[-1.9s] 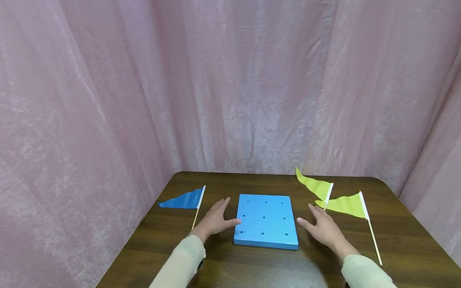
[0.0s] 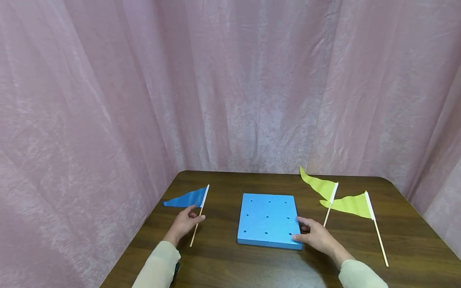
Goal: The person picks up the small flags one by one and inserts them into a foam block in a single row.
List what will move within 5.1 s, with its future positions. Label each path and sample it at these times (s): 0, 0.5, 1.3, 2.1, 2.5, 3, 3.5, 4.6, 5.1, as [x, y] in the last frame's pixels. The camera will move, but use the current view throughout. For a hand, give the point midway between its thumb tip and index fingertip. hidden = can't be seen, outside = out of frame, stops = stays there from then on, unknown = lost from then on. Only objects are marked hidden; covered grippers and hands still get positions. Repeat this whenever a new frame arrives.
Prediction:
small blue pennant flag: [195, 199] [195, 199] [195, 199] [195, 199] [195, 200] [196, 200] [197, 199] [210, 193] [215, 182]
left hand: [197, 210] [196, 216] [197, 221] [197, 223] [197, 223] [196, 223] [196, 223] [198, 213] [207, 206]

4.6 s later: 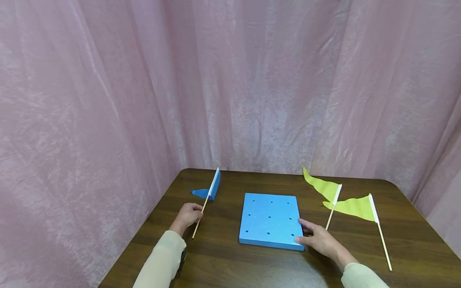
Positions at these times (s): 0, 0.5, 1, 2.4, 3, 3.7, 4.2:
small blue pennant flag: [212, 192] [217, 181] [225, 172] [234, 166] [239, 169] [239, 174] [241, 178]
left hand: [200, 212] [209, 204] [219, 200] [239, 200] [243, 206] [244, 209] [245, 214]

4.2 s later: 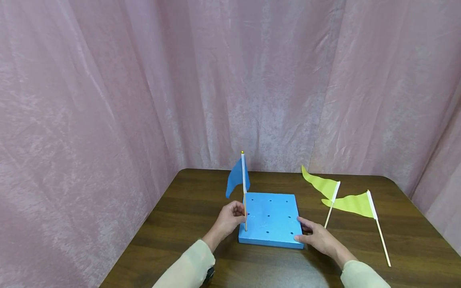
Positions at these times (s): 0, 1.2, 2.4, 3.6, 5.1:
left hand: [244, 213] [241, 216] [241, 227] stops

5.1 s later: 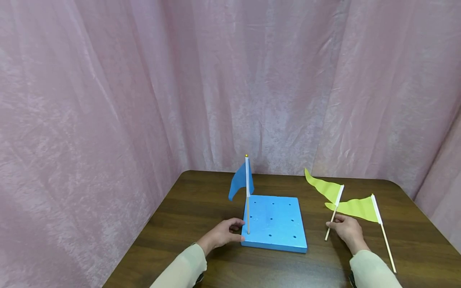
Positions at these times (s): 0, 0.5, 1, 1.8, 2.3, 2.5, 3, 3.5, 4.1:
small yellow pennant flag: [331, 191] [331, 191] [331, 192] [317, 190] [316, 190] [318, 189] [318, 178] [315, 165] [313, 157]
right hand: [329, 219] [328, 222] [327, 222] [334, 224] [332, 223] [332, 223] [330, 215] [320, 205] [304, 202]

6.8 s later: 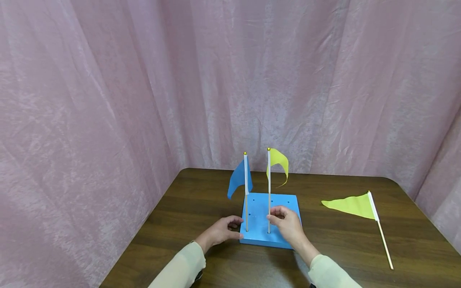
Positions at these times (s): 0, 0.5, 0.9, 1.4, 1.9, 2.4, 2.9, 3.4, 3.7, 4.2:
right hand: [266, 214] [266, 218] [265, 219] [266, 218] [265, 217] [266, 217] [276, 213] [313, 201] [338, 196] [358, 196]

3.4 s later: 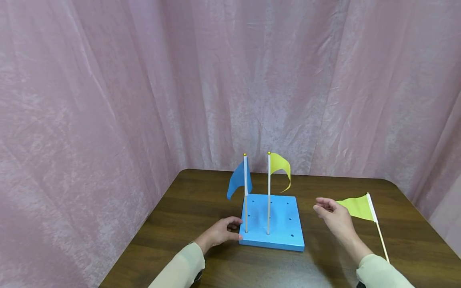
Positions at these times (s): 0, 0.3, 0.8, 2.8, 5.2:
right hand: [312, 202] [337, 197] [357, 198] [375, 237] unknown

